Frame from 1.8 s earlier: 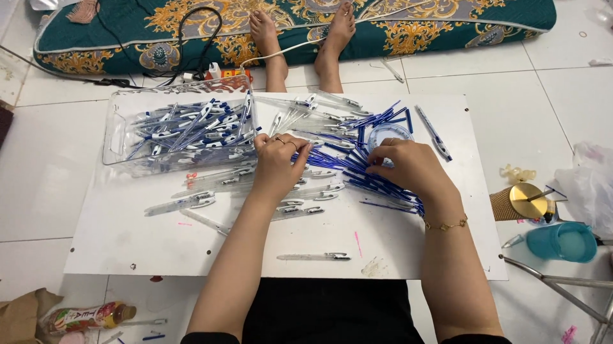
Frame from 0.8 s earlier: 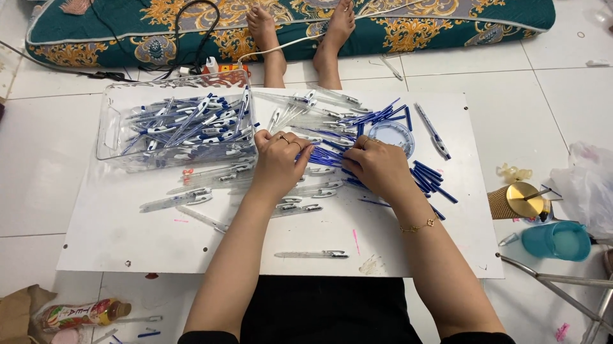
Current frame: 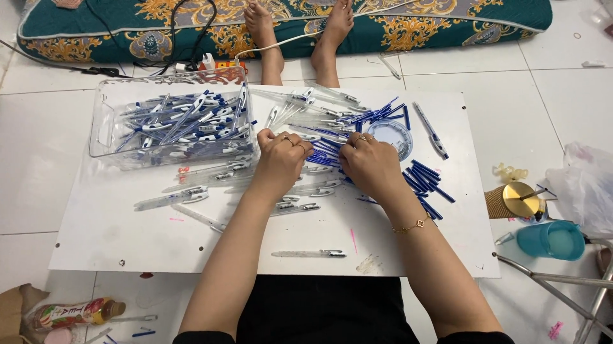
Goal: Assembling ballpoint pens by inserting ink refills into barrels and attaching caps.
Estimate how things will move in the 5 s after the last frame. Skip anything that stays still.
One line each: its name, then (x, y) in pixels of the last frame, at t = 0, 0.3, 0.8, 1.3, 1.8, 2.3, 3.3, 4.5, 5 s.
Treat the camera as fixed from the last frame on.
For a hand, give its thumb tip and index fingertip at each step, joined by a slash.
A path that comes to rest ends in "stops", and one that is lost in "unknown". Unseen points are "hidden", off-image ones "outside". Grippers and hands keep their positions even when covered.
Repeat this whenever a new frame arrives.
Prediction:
blue ink refill: (323, 142) (322, 142) (323, 142) (328, 146) (329, 149) (322, 137) (332, 137) (338, 141) (339, 143)
short dark blue pen tube: hidden hidden hidden hidden hidden (369, 164) (375, 129) (363, 136) (363, 140)
right hand: (348, 157)/(345, 153) (351, 157)/(352, 152) (353, 155)/(353, 151) (353, 156)/(352, 151) (353, 144)/(349, 140) (365, 173)/(360, 163) (382, 135)/(378, 119) (377, 138)/(371, 131) (376, 137)/(371, 132)

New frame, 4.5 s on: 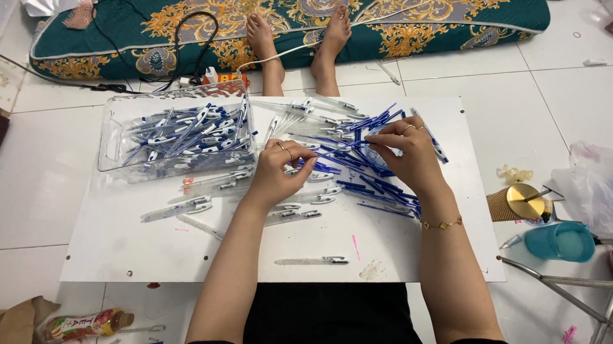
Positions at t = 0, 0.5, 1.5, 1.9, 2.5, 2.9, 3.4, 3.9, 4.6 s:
blue ink refill: (335, 148) (336, 151) (354, 128) (357, 129) (350, 134) (350, 134) (352, 135) (350, 136) (339, 144)
short dark blue pen tube: (360, 142) (360, 147) (378, 126) (381, 127) (376, 131) (376, 131) (377, 131) (375, 132) (364, 140)
clear pen barrel with white clip: hidden hidden (302, 177) (310, 168) (294, 144) (294, 144) (296, 146) (297, 146) (303, 151)
left hand: (313, 160)/(317, 157) (312, 157)/(315, 157) (303, 178)/(306, 173) (318, 170)/(317, 162) (306, 145)/(302, 136) (308, 146)/(306, 138) (310, 147)/(306, 137) (309, 147)/(307, 137) (314, 152)/(313, 143)
right hand: (374, 144)/(367, 138) (373, 143)/(368, 139) (382, 133)/(383, 122) (385, 131)/(385, 121) (381, 134)/(381, 124) (380, 134)/(382, 124) (384, 132)/(384, 122) (382, 136)/(383, 126) (373, 145)/(371, 134)

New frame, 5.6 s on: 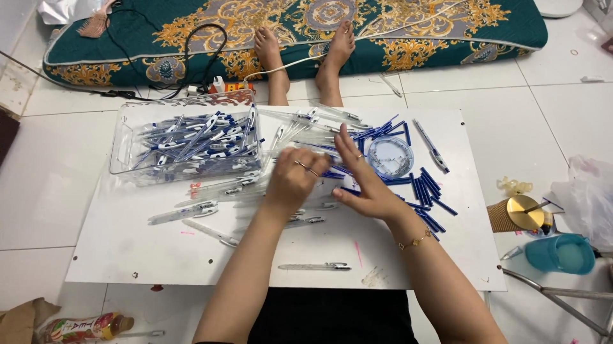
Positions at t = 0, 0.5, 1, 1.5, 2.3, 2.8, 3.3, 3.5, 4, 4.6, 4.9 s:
left hand: (321, 157)/(328, 160) (201, 136)/(192, 123) (309, 161)/(321, 156) (305, 164)/(314, 162) (310, 152)/(310, 140) (314, 174)/(316, 166) (306, 184)/(308, 178) (310, 184)/(312, 179) (315, 169)/(315, 168) (323, 177)/(320, 161) (322, 177)/(320, 162)
right hand: (329, 190)/(333, 134) (368, 154)/(367, 151) (363, 171)/(363, 164) (364, 170)/(362, 164) (358, 166)/(356, 163) (359, 166)/(356, 161) (351, 168)/(344, 163) (350, 167)/(346, 161) (360, 159)/(352, 145) (351, 167)/(343, 166) (350, 167)/(342, 166)

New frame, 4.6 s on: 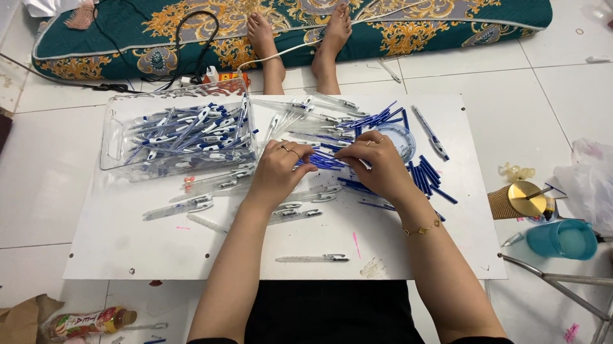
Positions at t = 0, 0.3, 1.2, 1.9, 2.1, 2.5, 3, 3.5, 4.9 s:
blue ink refill: (321, 155) (321, 155) (308, 159) (324, 162) (331, 164) (335, 159) (316, 137) (324, 137) (328, 145)
short dark blue pen tube: hidden hidden hidden hidden hidden hidden (351, 190) (349, 183) (355, 143)
left hand: (318, 169)/(314, 153) (317, 169)/(314, 153) (325, 169)/(326, 158) (321, 168)/(322, 164) (322, 170)/(322, 168) (316, 161)/(317, 159) (302, 147)/(306, 141) (304, 145)/(307, 141) (300, 153)/(310, 150)
right hand: (346, 158)/(338, 157) (346, 158)/(337, 158) (337, 164)/(328, 162) (340, 163)/(330, 156) (336, 167)/(328, 156) (359, 140)/(350, 123) (352, 196)/(355, 188) (351, 187)/(351, 183) (363, 144)/(360, 141)

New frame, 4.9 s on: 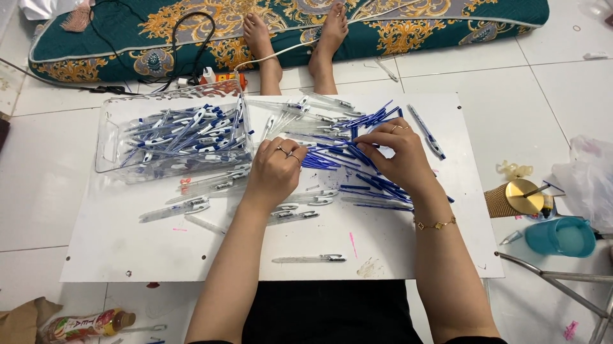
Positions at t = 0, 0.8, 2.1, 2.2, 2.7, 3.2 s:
clear pen barrel with white clip: hidden (273, 176) (278, 174) (279, 170) (271, 146) (272, 142)
left hand: (298, 153)/(307, 151) (297, 172)/(290, 161) (299, 176)/(296, 168) (301, 169)/(298, 162) (294, 141)/(290, 129) (299, 140)/(297, 131)
right hand: (360, 144)/(358, 141) (367, 137)/(364, 132) (368, 141)/(364, 136) (368, 141)/(364, 136) (369, 136)/(366, 131) (369, 135)/(365, 130)

